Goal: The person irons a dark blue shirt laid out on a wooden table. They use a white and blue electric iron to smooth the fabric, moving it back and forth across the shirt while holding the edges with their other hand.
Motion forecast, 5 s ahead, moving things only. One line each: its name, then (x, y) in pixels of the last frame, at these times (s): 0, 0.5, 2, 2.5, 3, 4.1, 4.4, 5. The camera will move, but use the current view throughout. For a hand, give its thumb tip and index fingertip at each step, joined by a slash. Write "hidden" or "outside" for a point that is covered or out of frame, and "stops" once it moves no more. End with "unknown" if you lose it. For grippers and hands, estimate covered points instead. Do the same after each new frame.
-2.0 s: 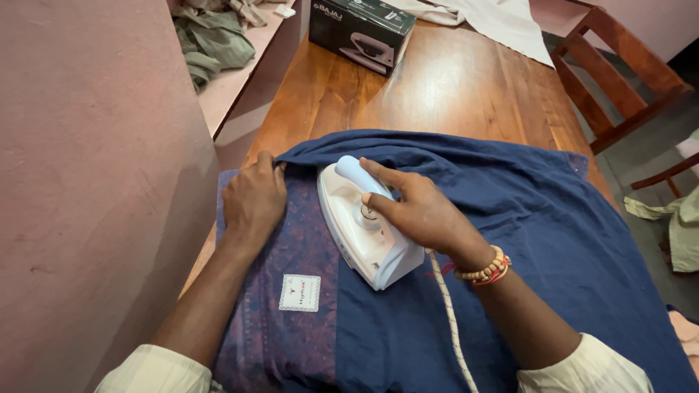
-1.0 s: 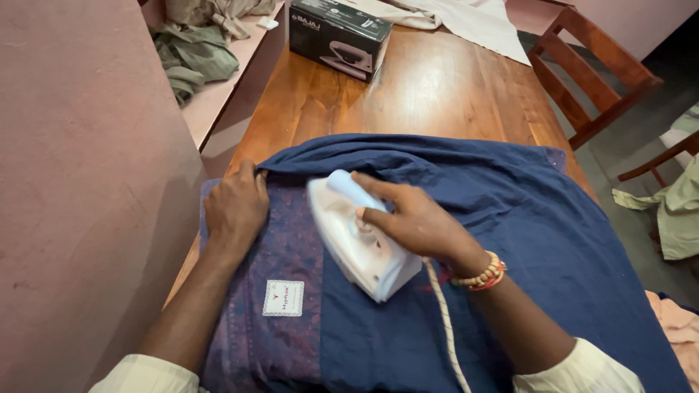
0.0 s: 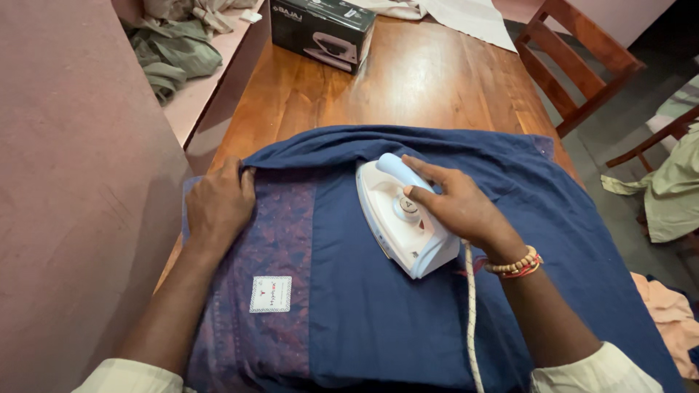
white and blue electric iron: (404, 216) (343, 286) (408, 235) (456, 232) (365, 290) (436, 248) (472, 244) (458, 261)
right hand: (405, 192)/(403, 158) (356, 266)/(344, 221) (419, 209)/(418, 178) (472, 207)/(470, 179) (374, 271)/(366, 227) (450, 220)/(447, 189) (491, 216)/(488, 190) (472, 246)/(467, 210)

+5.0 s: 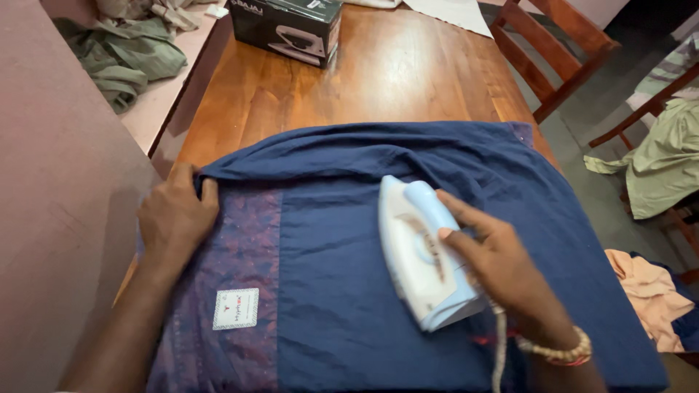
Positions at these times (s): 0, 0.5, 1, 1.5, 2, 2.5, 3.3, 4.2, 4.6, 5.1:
white and blue electric iron: (428, 252) (340, 290) (355, 252) (411, 234) (425, 222) (472, 226) (312, 324) (305, 317) (331, 310) (356, 301)
left hand: (211, 181)/(195, 173) (301, 170)/(295, 158) (295, 150)/(287, 149) (302, 154)/(298, 137) (332, 192)/(336, 173) (321, 180)/(319, 169) (307, 162)/(307, 154) (303, 161)/(303, 157) stops
right hand: (440, 237)/(435, 200) (343, 269)/(335, 224) (356, 227)/(351, 191) (420, 206)/(416, 177) (438, 196)/(434, 170) (490, 202)/(482, 177) (346, 341)/(328, 277) (332, 322)/(318, 261) (355, 314)/(342, 258) (386, 303)/(372, 251)

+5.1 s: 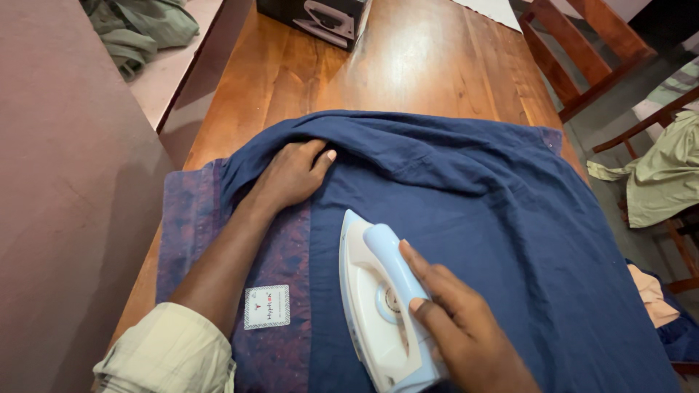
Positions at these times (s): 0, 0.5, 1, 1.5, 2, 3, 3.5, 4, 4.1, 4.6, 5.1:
white and blue electric iron: (386, 300) (404, 296) (420, 289) (440, 280) (455, 276) (524, 271) (531, 270) (377, 314) (340, 322) (301, 311) (342, 306)
left hand: (333, 152)/(330, 146) (349, 181)/(334, 153) (349, 177)/(332, 156) (351, 178)/(334, 146) (350, 180)/(336, 161) (349, 185)/(339, 161) (350, 182)/(339, 162) (349, 175)/(341, 157) (349, 171)/(343, 155) (348, 161)/(341, 156) (345, 158)/(339, 153)
right hand: (417, 304)/(404, 250) (434, 294)/(417, 241) (449, 286)/(435, 239) (466, 275)/(455, 231) (483, 266)/(473, 225) (567, 261)/(555, 228) (574, 261)/(563, 231) (427, 348)/(415, 288) (381, 355)/(368, 296) (326, 350)/(314, 281) (371, 322)/(357, 260)

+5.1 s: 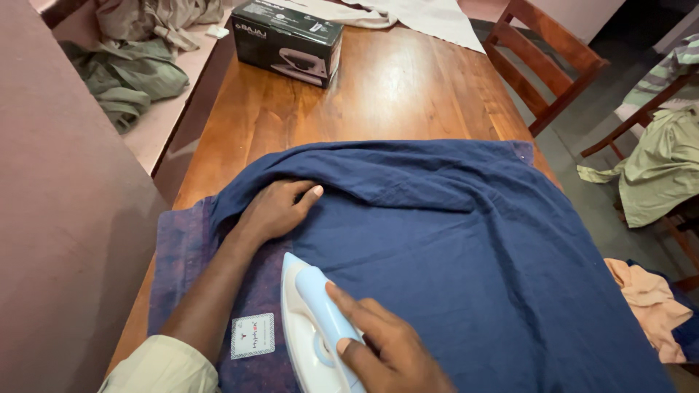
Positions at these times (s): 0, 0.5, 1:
white and blue electric iron: (320, 333) (353, 315) (383, 309)
right hand: (348, 345)/(332, 287) (374, 314)/(359, 261) (404, 303)/(390, 258)

